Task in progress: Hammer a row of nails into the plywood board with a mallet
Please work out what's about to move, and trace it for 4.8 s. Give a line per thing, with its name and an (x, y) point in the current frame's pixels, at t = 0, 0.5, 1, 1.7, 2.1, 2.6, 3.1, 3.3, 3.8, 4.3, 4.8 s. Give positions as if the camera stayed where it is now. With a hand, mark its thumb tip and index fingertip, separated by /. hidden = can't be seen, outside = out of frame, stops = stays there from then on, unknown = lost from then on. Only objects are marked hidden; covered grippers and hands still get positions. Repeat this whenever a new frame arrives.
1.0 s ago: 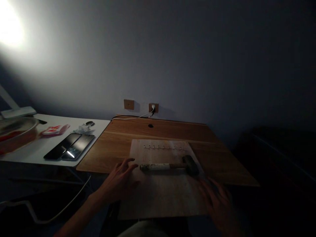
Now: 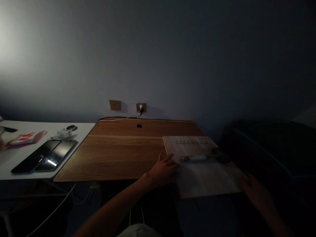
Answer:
plywood board: (200, 165) (168, 172) (143, 176) stops
mallet with worn white handle: (206, 157) (206, 157) (206, 157) (148, 167) (151, 176) (161, 176) stops
small metal nail: (161, 148) (161, 148) (161, 148) (161, 148) (161, 148) (161, 148) (161, 148) (161, 148) (160, 146) (160, 145) (156, 142)
left hand: (179, 176)/(180, 169) (137, 174)/(140, 171) (107, 176)/(111, 173) (111, 177)/(118, 169) (115, 206)/(120, 200) (136, 215)/(138, 203) (120, 158)/(122, 154) (122, 151)/(123, 145) (122, 151)/(124, 148) (123, 150)/(123, 148) (122, 144)/(122, 144)
right hand: (240, 176)/(243, 175) (214, 180)/(212, 178) (192, 187)/(189, 182) (191, 187)/(188, 182) (191, 190)/(188, 183) (190, 187)/(188, 182) (179, 161)/(177, 158) (167, 149)/(165, 148) (160, 146)/(162, 147) (161, 145)/(159, 146) (157, 141)/(160, 141)

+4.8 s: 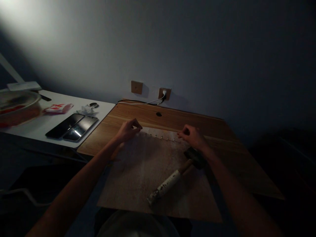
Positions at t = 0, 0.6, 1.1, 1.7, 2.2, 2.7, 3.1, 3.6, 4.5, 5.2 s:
small metal nail: (146, 135) (146, 135) (146, 135) (148, 128) hidden hidden hidden hidden hidden hidden
small metal nail: (151, 136) (151, 136) (151, 136) (151, 136) (151, 135) (153, 128) hidden hidden hidden hidden
small metal nail: (162, 137) (162, 137) (162, 137) (162, 137) (162, 137) (162, 137) (162, 137) (165, 131) hidden hidden
small metal nail: (168, 138) (168, 138) (168, 138) (168, 138) (167, 138) (173, 130) hidden hidden hidden hidden
small metal nail: (174, 139) (174, 139) (174, 139) (178, 130) hidden hidden hidden hidden hidden hidden
left hand: (139, 130)/(140, 129) (146, 131)/(145, 132) (147, 135)/(145, 135) (149, 128)/(146, 131) (151, 135)/(150, 135) (152, 126)/(150, 130) (154, 137)/(156, 136) (158, 129)/(158, 134) (162, 142)/(160, 150) (171, 154)/(169, 155)
right hand: (179, 134)/(183, 134) (182, 128)/(183, 130) (173, 139)/(174, 140) (180, 124)/(182, 129) (167, 138)/(168, 139) (176, 123)/(177, 130) (162, 137)/(163, 138) (166, 127)/(165, 133) (172, 138)/(167, 132) (218, 185)/(214, 179)

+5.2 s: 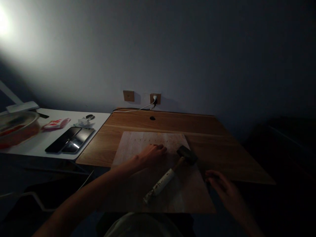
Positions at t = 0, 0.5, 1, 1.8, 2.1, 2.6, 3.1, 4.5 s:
right hand: (209, 178)/(206, 174) (204, 178)/(202, 175) (203, 176)/(202, 175) (203, 177)/(202, 175) (203, 177)/(203, 176) (205, 175)/(207, 171) (142, 132)/(138, 126) (165, 130)/(163, 123)

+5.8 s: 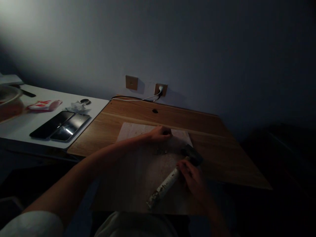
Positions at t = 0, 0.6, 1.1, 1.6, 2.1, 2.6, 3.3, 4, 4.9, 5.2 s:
left hand: (171, 136)/(170, 137) (156, 154)/(162, 149) (162, 147)/(163, 146) (176, 137)/(180, 136) (176, 140)/(181, 136) (174, 138)/(174, 136) (174, 138)/(176, 139) (175, 137)/(179, 138) stops

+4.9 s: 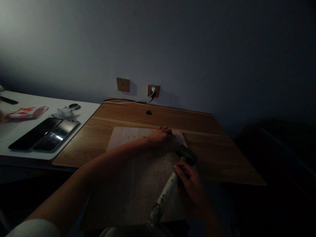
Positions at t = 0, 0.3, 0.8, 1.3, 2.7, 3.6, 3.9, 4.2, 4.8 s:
mallet with worn white handle: (174, 176) (174, 177) (174, 176) (174, 176) (174, 176) (176, 177) (186, 179) (188, 165) (187, 162)
left hand: (170, 140)/(175, 138) (169, 138)/(174, 139) (169, 142)/(173, 142) (170, 137)/(172, 139) (170, 138)/(172, 139) (170, 140)/(171, 140) (170, 138)/(171, 139) (169, 137)/(174, 134) (168, 138)/(174, 132)
right hand: (175, 166)/(172, 167) (175, 166)/(172, 167) (175, 166)/(172, 168) (175, 166)/(172, 167) (175, 166)/(172, 168) (175, 167)/(175, 169) (181, 165)/(184, 163) (180, 154)/(189, 145) (181, 151)/(181, 149)

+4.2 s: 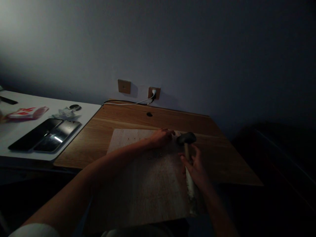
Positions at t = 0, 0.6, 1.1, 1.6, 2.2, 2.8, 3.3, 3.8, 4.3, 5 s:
mallet with worn white handle: (189, 166) (188, 163) (185, 161) (184, 162) (185, 162) (193, 173) stops
left hand: (170, 138)/(174, 135) (169, 140)/(174, 133) (170, 139)/(174, 134) (170, 139)/(174, 135) (169, 139)/(174, 133) (162, 155)/(165, 150) (161, 157)/(164, 158) (161, 137)/(166, 137) stops
right hand: (181, 155)/(190, 146) (182, 152)/(181, 150) (178, 152)/(176, 146) (177, 152)/(176, 146) (177, 152)/(178, 145) (186, 162)/(185, 156) stops

